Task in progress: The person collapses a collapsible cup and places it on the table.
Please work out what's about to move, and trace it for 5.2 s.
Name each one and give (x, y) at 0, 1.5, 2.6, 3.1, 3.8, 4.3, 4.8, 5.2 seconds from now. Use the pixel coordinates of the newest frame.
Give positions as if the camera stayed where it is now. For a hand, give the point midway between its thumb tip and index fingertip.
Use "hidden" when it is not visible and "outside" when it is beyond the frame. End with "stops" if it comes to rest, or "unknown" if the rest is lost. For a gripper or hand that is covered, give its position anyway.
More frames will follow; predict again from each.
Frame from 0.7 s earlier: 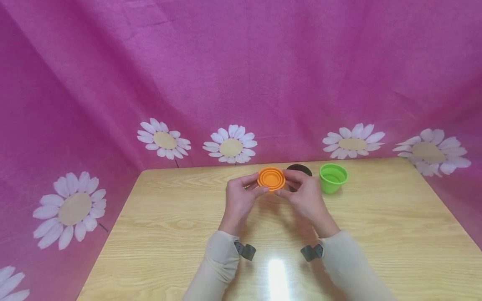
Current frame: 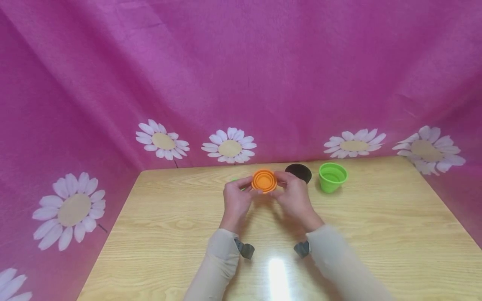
orange collapsible cup: (264, 181) (259, 184) (260, 187) (256, 187) stops
black collapsible cup: (299, 174) (299, 174) (299, 174) (299, 174) (295, 177) (295, 179) (294, 183) (293, 183)
left hand: (260, 182) (263, 190) (270, 185) (282, 180) (289, 175) (291, 175) (290, 177) (288, 180)
right hand: (273, 181) (271, 191) (279, 189) (299, 185) (301, 178) stops

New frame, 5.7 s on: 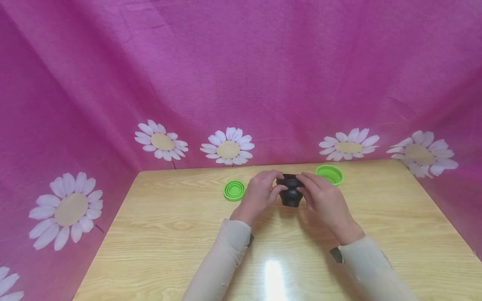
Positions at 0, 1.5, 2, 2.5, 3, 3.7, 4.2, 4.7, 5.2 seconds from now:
black collapsible cup: (291, 189) (298, 183) (295, 181) (289, 180) (284, 176) stops
left hand: (286, 181) (294, 192) (292, 189) (286, 185) (282, 182) (286, 180) (279, 170) (278, 172) (276, 175)
right hand: (299, 181) (306, 176) (306, 173) (301, 172) (295, 182) (296, 177) (299, 170) stops

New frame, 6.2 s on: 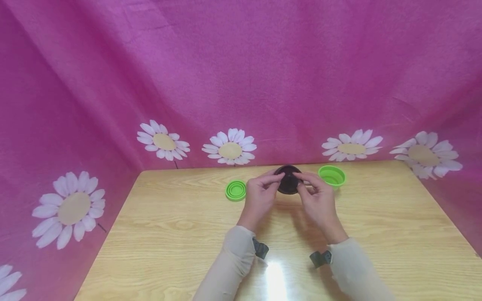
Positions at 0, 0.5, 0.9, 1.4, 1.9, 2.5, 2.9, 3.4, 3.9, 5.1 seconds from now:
black collapsible cup: (288, 180) (288, 180) (288, 180) (290, 176) (288, 176) (289, 182) (292, 181) (293, 185) (295, 188) (291, 185)
left hand: (284, 176) (282, 177) (281, 173) (278, 173) (277, 173) (283, 177) (287, 180) (287, 184) (290, 188) (316, 175)
right hand: (297, 177) (297, 178) (300, 177) (302, 173) (297, 173) (297, 183) (298, 184) (296, 188) (296, 193) (338, 180)

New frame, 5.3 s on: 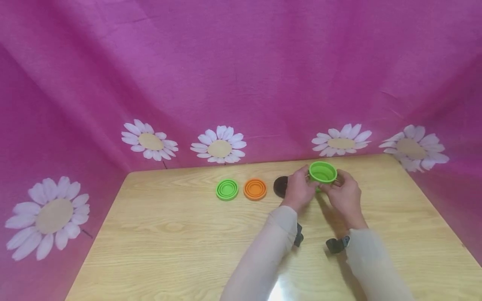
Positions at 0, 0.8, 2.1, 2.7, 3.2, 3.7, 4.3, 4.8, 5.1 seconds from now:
green collapsible cup: (322, 176) (305, 178) (280, 197) (282, 196) (288, 190) (282, 190) (276, 182) stops
left hand: (315, 172) (301, 175) (275, 188) (275, 188) (281, 195) (277, 192) (273, 184) (274, 185) (271, 181)
right hand: (327, 176) (312, 175) (285, 186) (287, 184) (295, 182) (291, 180) (286, 188) (286, 186) (289, 183)

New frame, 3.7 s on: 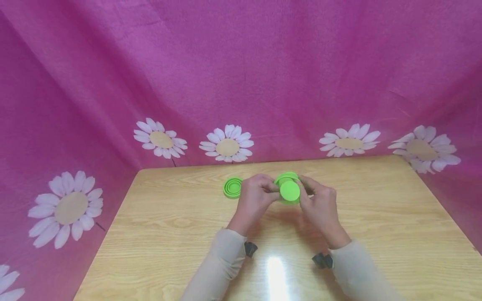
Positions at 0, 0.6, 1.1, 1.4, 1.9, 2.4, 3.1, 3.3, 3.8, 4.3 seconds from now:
green collapsible cup: (288, 187) (283, 179) (284, 181) (285, 181) (287, 181) (286, 181) (283, 181) (283, 181) stops
left hand: (284, 191) (280, 182) (281, 183) (278, 179) stops

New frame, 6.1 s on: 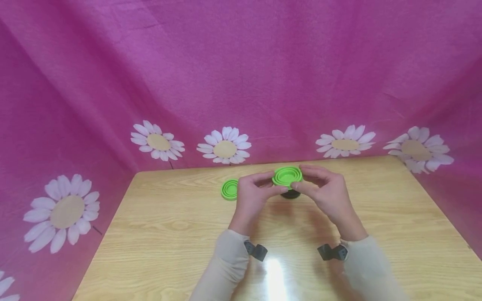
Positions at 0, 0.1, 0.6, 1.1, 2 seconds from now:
green collapsible cup: (288, 176) (288, 176) (292, 174) (308, 173) (326, 182)
left hand: (283, 178) (283, 178) (288, 176) (303, 175) (323, 184)
right hand: (297, 174) (297, 175) (299, 176) (313, 174) (333, 183)

